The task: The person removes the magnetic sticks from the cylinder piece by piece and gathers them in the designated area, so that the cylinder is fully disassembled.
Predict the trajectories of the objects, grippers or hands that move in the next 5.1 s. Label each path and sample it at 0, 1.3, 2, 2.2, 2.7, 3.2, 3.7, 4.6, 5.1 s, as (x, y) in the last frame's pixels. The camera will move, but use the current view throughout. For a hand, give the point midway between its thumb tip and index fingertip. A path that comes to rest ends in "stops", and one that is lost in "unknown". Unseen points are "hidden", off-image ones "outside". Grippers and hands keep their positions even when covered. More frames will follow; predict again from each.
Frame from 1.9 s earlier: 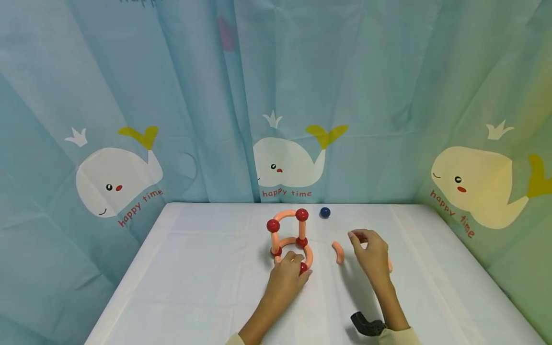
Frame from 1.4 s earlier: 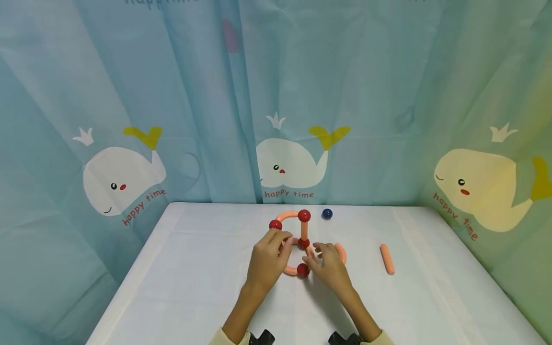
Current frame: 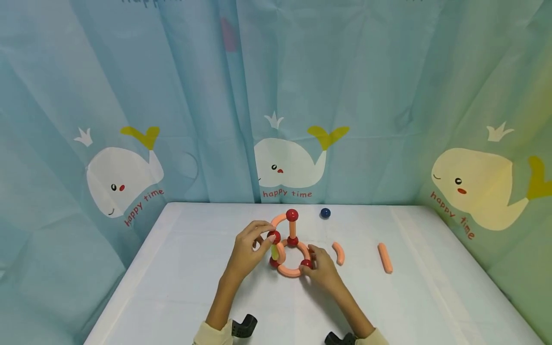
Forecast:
curved orange magnetic stick: (281, 252) (305, 260) (308, 258) (308, 258) (307, 257) (308, 256) (322, 272) (352, 286) (356, 277)
curved orange magnetic stick: (278, 219) (276, 232) stops
red magnetic ball: (292, 216) (280, 222) stops
red magnetic ball: (273, 237) (293, 250) stops
straight green magnetic stick: (274, 252) (291, 265) stops
left hand: (285, 234) (304, 252) stops
right hand: (315, 257) (314, 248) (318, 238) (318, 244) (312, 254) (312, 254) (315, 253) (368, 279) (368, 272)

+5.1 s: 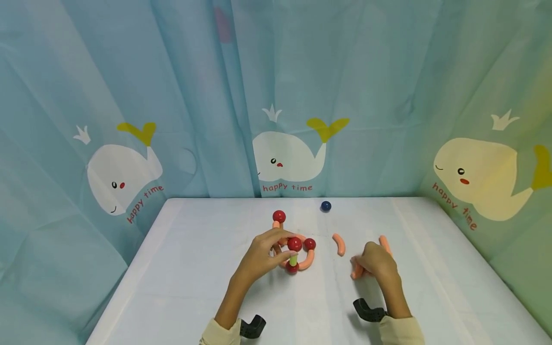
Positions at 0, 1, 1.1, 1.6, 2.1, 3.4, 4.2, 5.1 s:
curved orange magnetic stick: (357, 270) (350, 243) (348, 243) (345, 244) stops
curved orange magnetic stick: (276, 225) (276, 225) (276, 225) (276, 225) (276, 225) (281, 240) stops
left hand: (307, 246) (307, 247) (307, 247) (307, 246) (305, 244) (297, 242) stops
right hand: (369, 265) (361, 239) (360, 239) (357, 241) (361, 234) (317, 243) (309, 241) (307, 239)

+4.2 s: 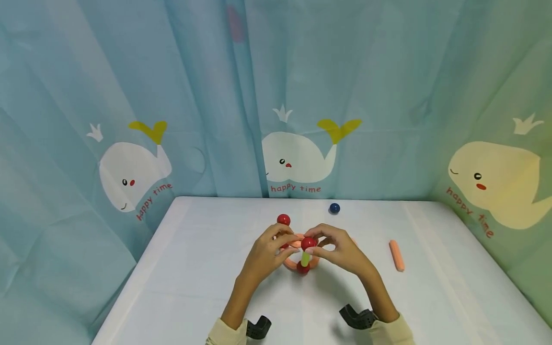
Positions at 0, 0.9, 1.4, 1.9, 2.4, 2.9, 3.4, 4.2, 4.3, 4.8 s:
curved orange magnetic stick: (291, 242) (288, 244) (286, 245) (282, 245) (280, 243) (280, 242) (279, 236) (274, 234) stops
left hand: (308, 245) (307, 246) (303, 248) (301, 248) (296, 241) (293, 240) (293, 238) (288, 232) stops
right hand: (317, 245) (315, 242) (315, 242) (314, 245) (326, 229) (306, 216) (297, 219) stops

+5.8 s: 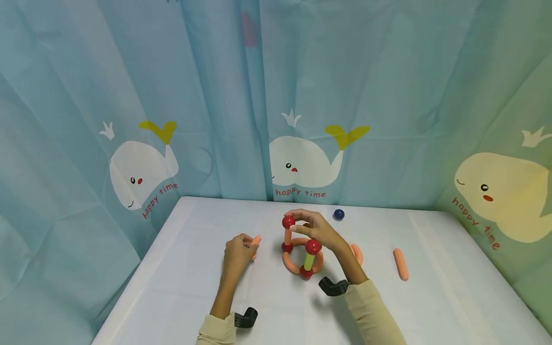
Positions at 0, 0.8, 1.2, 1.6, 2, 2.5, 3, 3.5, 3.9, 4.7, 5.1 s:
curved orange magnetic stick: (254, 243) (248, 247) (249, 247) (248, 249) stops
red magnetic ball: (288, 221) (288, 222) (287, 221) (288, 222) (288, 223) (290, 217) (297, 214) (335, 206) (352, 212) stops
left hand: (267, 244) (260, 247) (261, 243) (286, 236) (300, 235) (302, 237) (303, 237) (300, 235) stops
right hand: (299, 222) (300, 223) (299, 222) (299, 222) (300, 223) (300, 219) (307, 215) (344, 206) (361, 212) (361, 216) (362, 217)

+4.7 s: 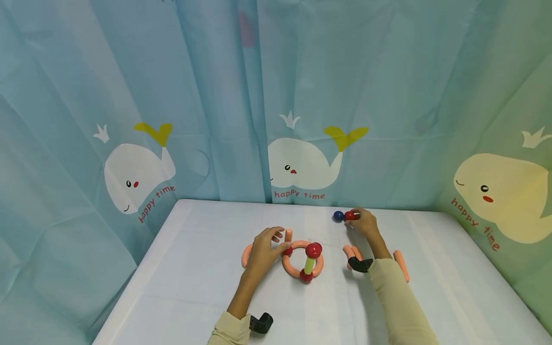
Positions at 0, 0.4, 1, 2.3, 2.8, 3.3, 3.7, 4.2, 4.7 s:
red magnetic ball: (313, 250) (313, 250) (313, 250) (313, 250) (313, 251) (312, 250) (313, 249) (317, 239) (359, 219)
left hand: (298, 236) (297, 235) (301, 244) (323, 269) stops
right hand: (361, 218) (362, 218) (364, 205) (321, 253) (322, 253) (321, 253) (321, 251) (327, 239) (368, 218)

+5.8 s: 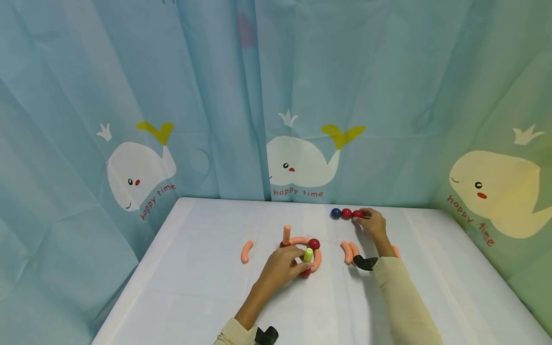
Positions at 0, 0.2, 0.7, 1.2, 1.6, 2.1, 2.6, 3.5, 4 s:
straight green magnetic stick: (308, 257) (308, 257) (308, 257) (308, 257) (308, 256) (308, 258) (307, 258) (319, 257) (319, 256)
right hand: (369, 215) (369, 216) (370, 216) (371, 218) (375, 216) (356, 208) (314, 255) (323, 263) (323, 264)

